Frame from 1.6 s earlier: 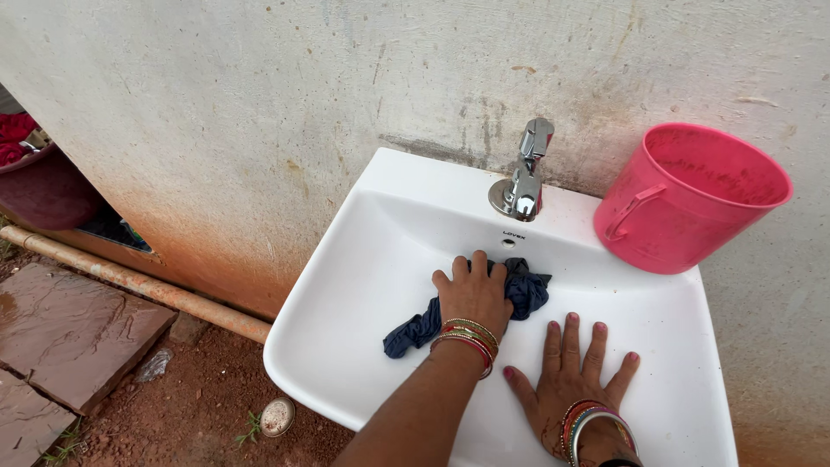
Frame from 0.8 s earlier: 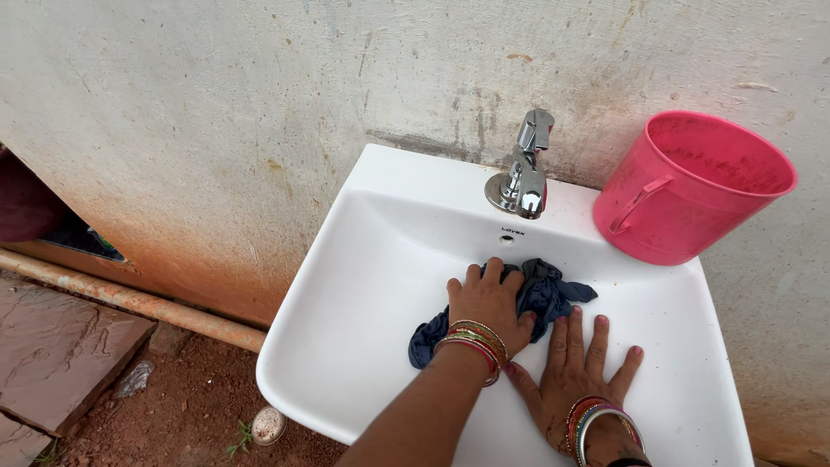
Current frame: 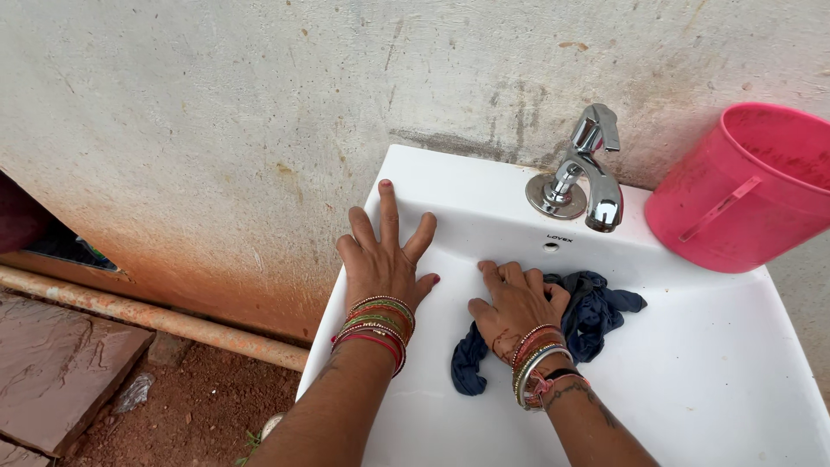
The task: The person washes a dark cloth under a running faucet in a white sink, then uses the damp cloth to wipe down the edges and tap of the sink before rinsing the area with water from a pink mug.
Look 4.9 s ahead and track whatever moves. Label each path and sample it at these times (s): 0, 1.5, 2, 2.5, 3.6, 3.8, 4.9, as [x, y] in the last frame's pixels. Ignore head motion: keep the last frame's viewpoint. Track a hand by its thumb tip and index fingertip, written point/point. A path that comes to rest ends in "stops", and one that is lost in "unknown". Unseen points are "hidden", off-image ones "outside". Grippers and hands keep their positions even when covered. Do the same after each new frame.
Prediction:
dark blue cloth: [564, 318] [559, 317] [546, 334] [561, 314] [555, 328] stops
left hand: [432, 279]/[428, 213] [430, 274]/[424, 216] [427, 270]/[421, 216] [418, 251]/[403, 198] [390, 269]/[375, 188] [388, 257]/[376, 187] [386, 255]/[374, 185]
right hand: [479, 306]/[486, 268] [472, 321]/[470, 286] [502, 279]/[508, 259] [453, 290]/[455, 267] [424, 312]/[443, 307] [416, 281]/[437, 279] [416, 267]/[433, 278]

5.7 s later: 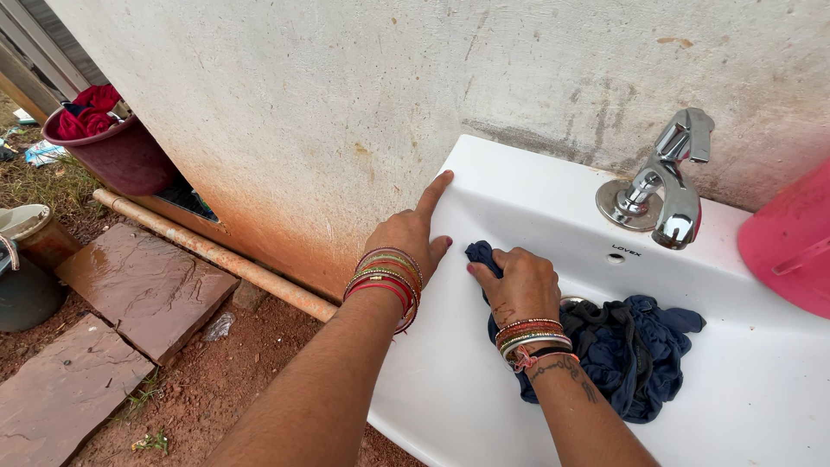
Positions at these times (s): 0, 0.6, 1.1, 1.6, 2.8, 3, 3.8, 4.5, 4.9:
dark blue cloth: [612, 348] [609, 353] [607, 354] [611, 359] [560, 381] [553, 372] [521, 347] [540, 350] [523, 360]
left hand: [447, 245]/[442, 172] [449, 249]/[445, 178] [446, 247]/[444, 176] [449, 246]/[443, 177] [553, 342]/[565, 259] [516, 298]/[536, 292] [480, 233]/[473, 221] [524, 291]/[495, 251] [577, 316]/[539, 267]
right hand: [466, 271]/[494, 271] [447, 281]/[476, 278] [448, 282]/[471, 290] [457, 301]/[475, 274] [584, 249]/[575, 264] [618, 237]/[611, 246] [625, 351]/[646, 300] [613, 354]/[635, 312] [621, 356]/[643, 313]

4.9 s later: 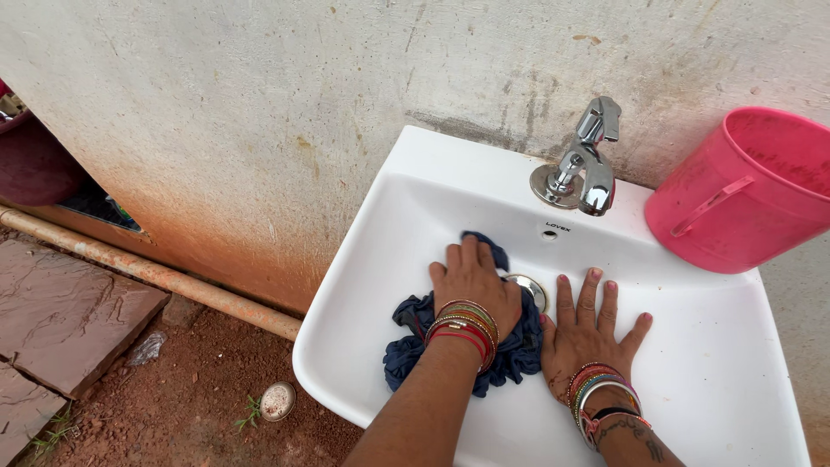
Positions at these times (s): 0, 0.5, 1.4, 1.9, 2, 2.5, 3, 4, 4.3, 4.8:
dark blue cloth: [467, 331] [477, 328] [453, 331] [457, 329] [463, 328] [467, 326] [461, 325] [461, 323] [459, 324] [495, 328]
left hand: [511, 285]/[476, 246] [484, 265]/[443, 235] [538, 284]/[506, 267] [537, 260]/[508, 246] [573, 277]/[554, 245] [594, 289]/[552, 242] [570, 284]/[545, 241] [540, 254]/[537, 222] [565, 239]/[546, 239] [508, 187]/[502, 171]
right hand: [549, 318]/[565, 279] [549, 316]/[566, 277] [551, 340]/[572, 283] [559, 331]/[576, 279] [554, 341]/[577, 279] [558, 369]/[576, 283] [550, 361]/[579, 282] [554, 315]/[575, 277] stops

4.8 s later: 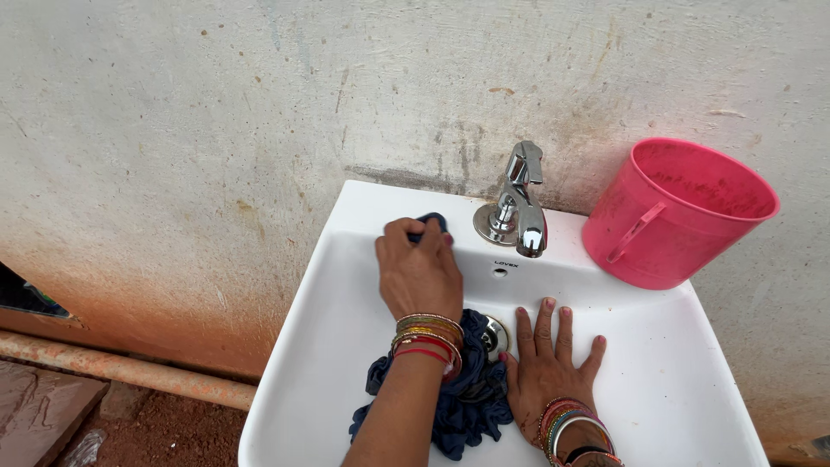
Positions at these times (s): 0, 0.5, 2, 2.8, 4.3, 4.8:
dark blue cloth: [454, 383] [441, 368] [439, 349] [444, 347] [611, 281] [508, 319]
pink plastic mug: [677, 214] [677, 214] [677, 214] [677, 214] [665, 228] [658, 196]
left hand: [448, 241]/[440, 227] [442, 243]/[436, 215] [457, 239]/[447, 203] [483, 252]/[462, 204] [617, 158]/[604, 106] [665, 215]/[657, 194]
right hand: [510, 354]/[526, 312] [506, 356]/[523, 314] [488, 289]/[522, 241] [506, 262]/[520, 211] [751, 201]/[744, 188] [701, 157]/[690, 124]

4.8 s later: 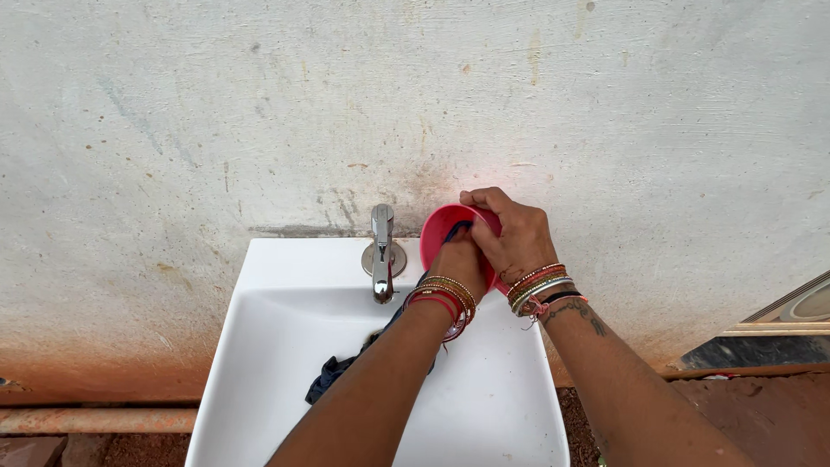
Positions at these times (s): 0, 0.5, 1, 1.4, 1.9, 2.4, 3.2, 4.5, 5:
dark blue cloth: [376, 344] [359, 359] [378, 340] [395, 335] [366, 335] [357, 356] [364, 353] [378, 359] [388, 356]
pink plastic mug: [459, 246] [469, 253] [552, 239] [570, 243] [355, 181] [266, 236] stops
left hand: [482, 250]/[482, 231] [493, 285]/[489, 279] [467, 260]/[468, 238] [502, 298]/[507, 262] [402, 324]/[407, 311] [253, 301]/[207, 264] [450, 299]/[450, 262] [445, 278]/[449, 245] [508, 277]/[501, 244]
right hand: [480, 219]/[469, 197] [488, 224]/[478, 206] [605, 204]/[602, 191] [628, 215]/[628, 204] [400, 132]/[399, 103] [300, 188]/[298, 179] [488, 278]/[495, 252] [498, 305]/[524, 261] [499, 302]/[522, 283]

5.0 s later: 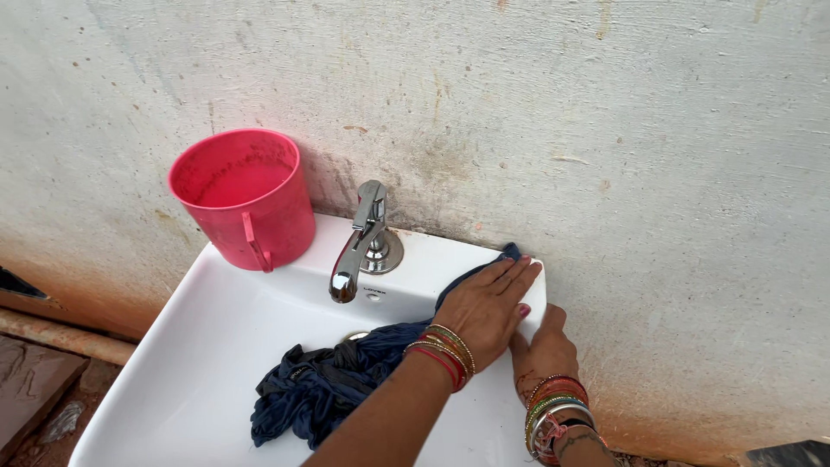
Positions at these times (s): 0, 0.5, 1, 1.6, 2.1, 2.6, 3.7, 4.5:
dark blue cloth: [357, 363] [334, 360] [338, 371] [324, 368] [351, 371] [325, 362] [352, 361] [347, 363]
left hand: [523, 300]/[523, 257] [480, 278]/[475, 240] [432, 287]/[436, 249] [449, 316]/[468, 279] [500, 313]/[503, 273] [482, 286]/[487, 248] [433, 323]/[447, 284] [537, 313]/[554, 286]
right hand: [509, 328]/[544, 311] [499, 329]/[536, 314] [503, 329]/[539, 314] [501, 330]/[537, 317] [501, 329]/[539, 319] [500, 332]/[544, 321] [495, 327]/[541, 318] [507, 338]/[534, 290]

